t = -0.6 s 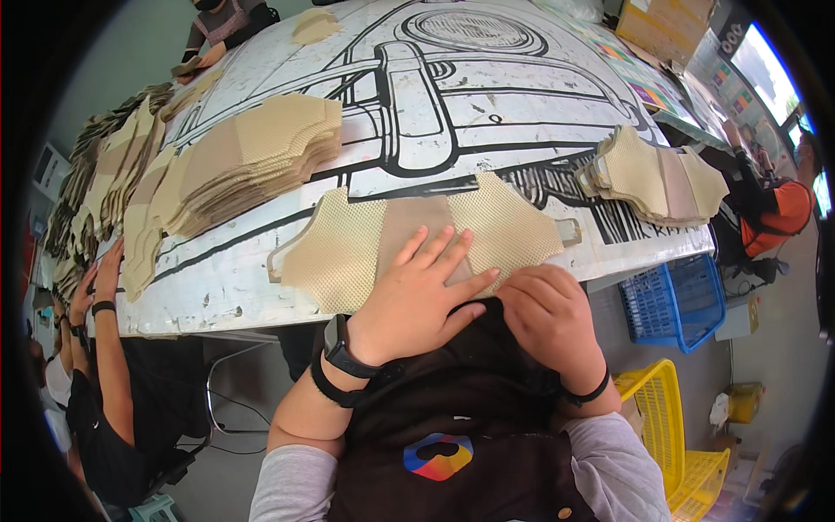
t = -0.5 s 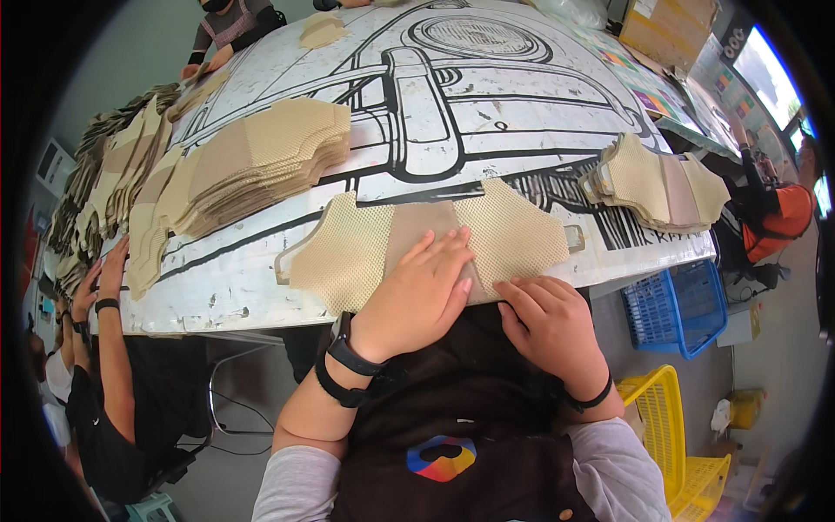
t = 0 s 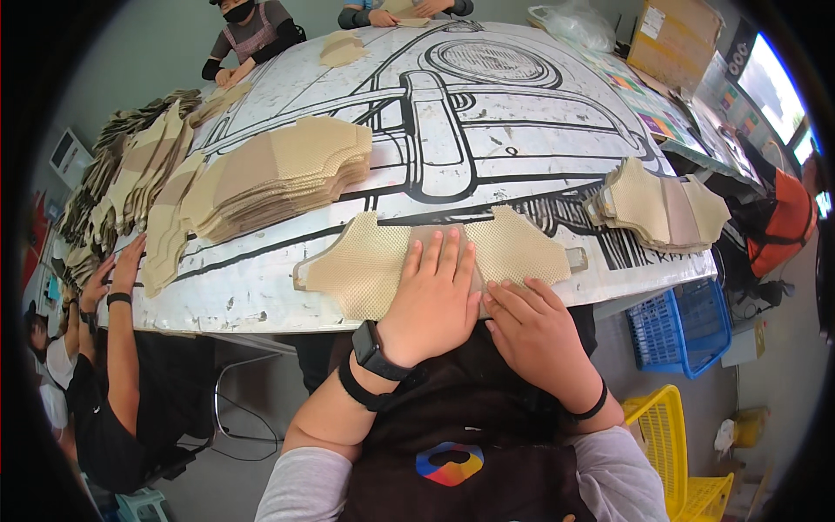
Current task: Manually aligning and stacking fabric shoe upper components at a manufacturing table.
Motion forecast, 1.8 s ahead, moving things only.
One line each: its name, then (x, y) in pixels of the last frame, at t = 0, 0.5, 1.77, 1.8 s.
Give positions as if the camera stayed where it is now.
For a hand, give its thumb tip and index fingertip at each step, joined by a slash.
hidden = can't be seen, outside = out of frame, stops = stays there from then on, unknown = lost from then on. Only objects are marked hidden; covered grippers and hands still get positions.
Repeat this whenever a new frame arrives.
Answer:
beige mesh shoe upper with brown center panel: (438, 266) (438, 266) (381, 211) (381, 214)
left hand: (473, 293)/(467, 242) (467, 292)/(461, 245) (349, 181)/(361, 154) (349, 181)/(364, 154)
right hand: (494, 325)/(493, 300) (478, 255)/(465, 232) (419, 197)/(392, 184) (421, 206)/(394, 190)

